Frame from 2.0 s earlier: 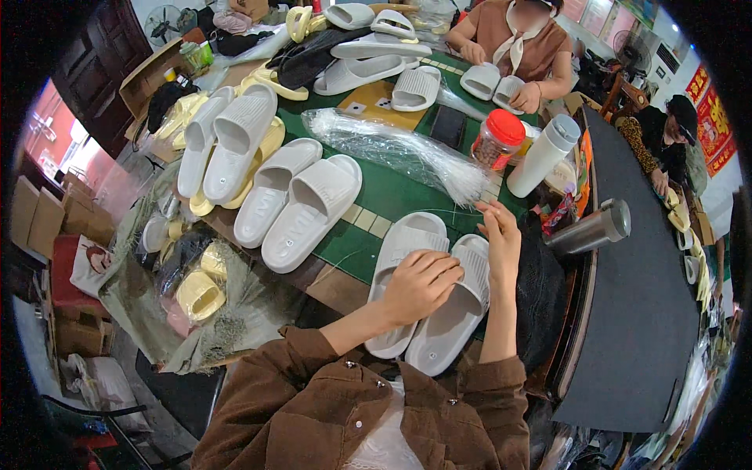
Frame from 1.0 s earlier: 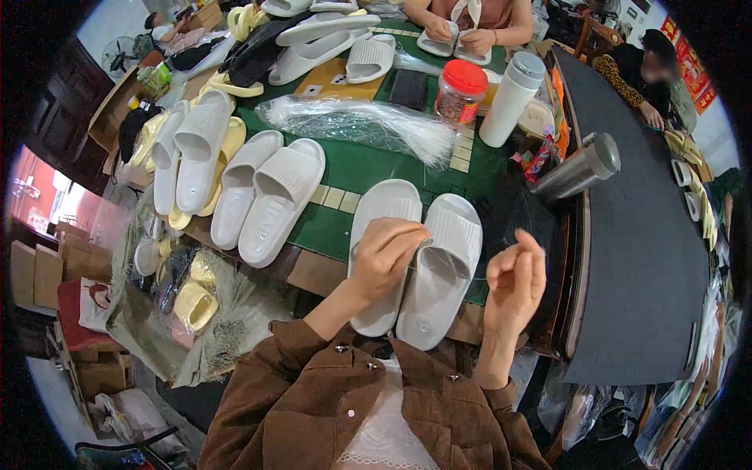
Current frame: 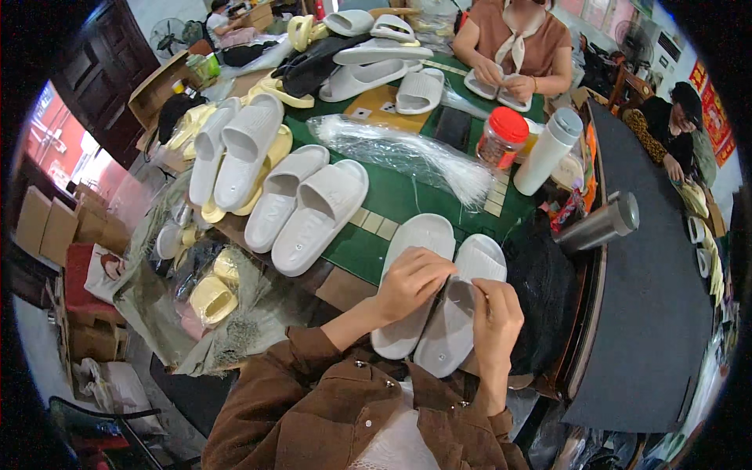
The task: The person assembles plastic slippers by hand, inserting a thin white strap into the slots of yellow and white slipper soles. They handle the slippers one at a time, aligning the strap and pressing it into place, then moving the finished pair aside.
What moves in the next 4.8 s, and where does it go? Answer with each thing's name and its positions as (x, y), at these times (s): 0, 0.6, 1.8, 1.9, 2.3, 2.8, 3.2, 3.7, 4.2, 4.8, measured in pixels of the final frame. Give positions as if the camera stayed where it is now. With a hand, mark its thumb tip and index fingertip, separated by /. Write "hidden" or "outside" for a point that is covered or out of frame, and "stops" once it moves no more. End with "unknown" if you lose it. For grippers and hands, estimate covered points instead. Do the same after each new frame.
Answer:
thin clear plastic tie: (463, 278) (450, 373) (469, 305) (467, 303) (447, 303) (447, 300) hidden hidden hidden (448, 235)
left hand: (444, 276)/(450, 269) (410, 343)/(422, 338) (423, 302)/(430, 295) (421, 303)/(428, 287) (419, 335)/(442, 301) (425, 334)/(450, 299) (430, 332)/(448, 299) (432, 332)/(450, 302) (434, 332)/(451, 301) (437, 327)/(460, 292)
right hand: (478, 290)/(479, 284) (481, 374)/(480, 365) (461, 324)/(466, 321) (458, 321)/(465, 320) (454, 304)/(460, 303) (457, 304)/(460, 298) (498, 292)/(497, 285) (518, 258)/(515, 253) (516, 244)/(520, 243) (447, 212)/(449, 216)

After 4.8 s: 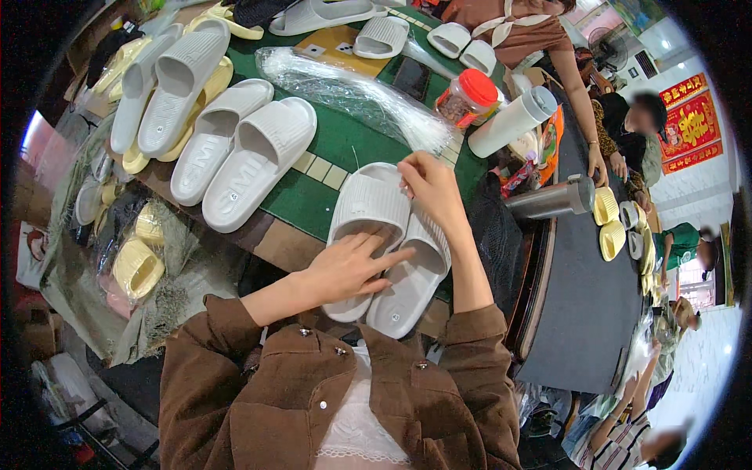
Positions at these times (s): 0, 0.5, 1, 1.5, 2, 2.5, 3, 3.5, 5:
thin clear plastic tie: (402, 188) (348, 156) (417, 163) (426, 160) (418, 159) (428, 161) (429, 164) (428, 161) (431, 158)
left hand: (387, 286)/(414, 250) (390, 284)/(412, 248) (396, 220)/(414, 191) (422, 159)/(433, 151) (417, 148)/(420, 151) (421, 160)/(420, 158) (419, 168)/(421, 164) stops
right hand: (403, 164)/(403, 168) (352, 165)/(358, 161) (425, 156)/(421, 158) (436, 162)/(431, 158) (431, 162)/(426, 155) (439, 161)/(432, 155) stops

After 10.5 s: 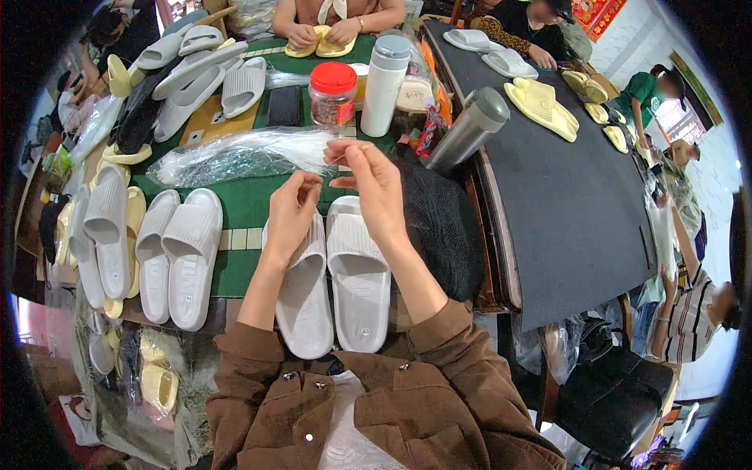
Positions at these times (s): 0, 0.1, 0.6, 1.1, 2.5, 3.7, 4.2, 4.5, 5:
yellow slipper: (537, 112) (537, 112) (537, 112) (537, 112) (543, 112) (558, 252) (540, 267) (537, 245) (544, 245)
yellow slipper: (550, 103) (550, 103) (550, 103) (550, 103) (550, 103) (561, 174) (562, 196) (562, 196) (545, 177)
thin clear plastic tie: (325, 149) (328, 146) (359, 165) (465, 264) hidden hidden hidden (578, 286) hidden
left hand: (316, 186)/(318, 181) (311, 181)/(317, 179) (302, 173)/(313, 169) (303, 174)/(313, 168) (320, 186)/(327, 182) stops
right hand: (352, 147)/(331, 146) (364, 141)/(340, 140) (405, 158)/(362, 158) (566, 249)/(535, 265) (569, 133)/(569, 130) (581, 271)/(575, 261) (564, 282)/(563, 275) (575, 242)/(567, 238) (569, 195)/(570, 190)

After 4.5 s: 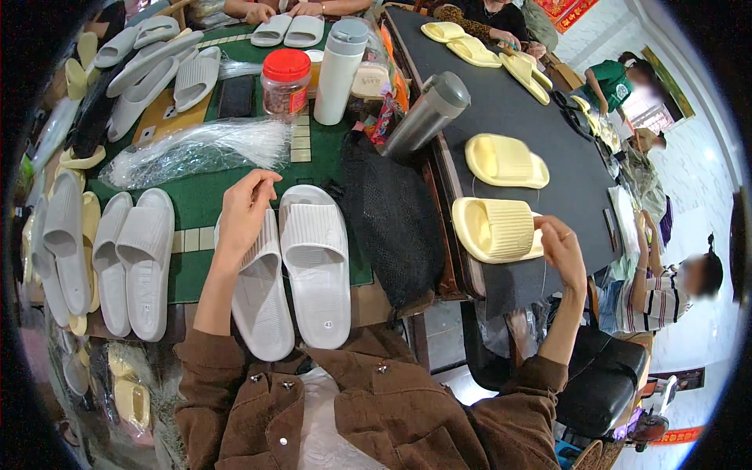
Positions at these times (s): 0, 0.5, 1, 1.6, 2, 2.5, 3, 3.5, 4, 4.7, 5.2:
light gray slipper: (256, 278) (256, 278) (256, 278) (256, 277) (253, 272) (83, 271) (72, 265) stops
light gray slipper: (315, 264) (315, 264) (315, 264) (316, 264) (313, 260) (127, 244) (117, 250) (106, 257) stops
yellow slipper: (499, 230) (506, 230) (510, 225) (495, 224) (491, 226) (488, 228) (486, 229) (482, 229) (422, 251) (255, 257) (246, 265)
yellow slipper: (506, 162) (506, 162) (499, 176) (511, 195) (510, 193) (511, 195) (512, 197) (513, 197) (462, 197) (305, 226) (319, 259)
thin clear plastic tie: (544, 270) hidden hidden hidden hidden hidden hidden hidden hidden (389, 220) (365, 219)
left hand: (269, 182)/(276, 179) (273, 182)/(280, 177) (265, 172)/(274, 166) (303, 304)/(299, 269) (302, 276)/(290, 250) (97, 253)/(93, 240) (94, 260)/(87, 246) (99, 257)/(93, 243) (144, 250)/(142, 237) (170, 246)/(169, 236) (237, 254)/(221, 222)
right hand: (539, 226)/(530, 222) (531, 180)/(532, 174) (534, 217)/(529, 190) (520, 219)/(524, 216) (514, 218)/(516, 205) (512, 217)/(514, 206) (512, 219)/(512, 205) (513, 224)/(513, 211) (458, 234)/(455, 215) (280, 237)/(292, 228) (330, 208)/(326, 188)

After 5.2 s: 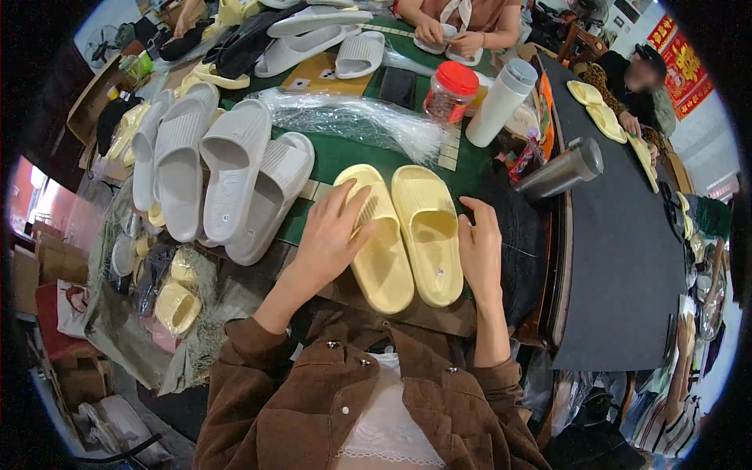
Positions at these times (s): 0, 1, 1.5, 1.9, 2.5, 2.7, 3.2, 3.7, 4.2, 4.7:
yellow slipper: (374, 236) (375, 245) (381, 250) stops
thin clear plastic tie: (494, 240) (451, 212) (479, 202) (457, 220) (467, 241) (460, 248) (416, 313) (383, 336) (386, 327) (421, 338)
left hand: (367, 224)/(366, 189) (411, 244)/(406, 201) (415, 249)/(415, 213) (412, 239)/(414, 207) (364, 203)/(367, 195) (343, 202)/(347, 194) (403, 299)/(411, 290) (394, 278)/(418, 267) (391, 279)/(416, 266) (373, 299)/(387, 281)
right hand: (463, 218)/(465, 200) (453, 217)/(436, 205) (493, 203)/(468, 174) (471, 219)/(457, 198) (532, 248)/(524, 217) (535, 245)/(527, 226) (438, 249)/(422, 242) (429, 253)/(416, 240) (428, 257)/(415, 245) (459, 260)/(451, 250)

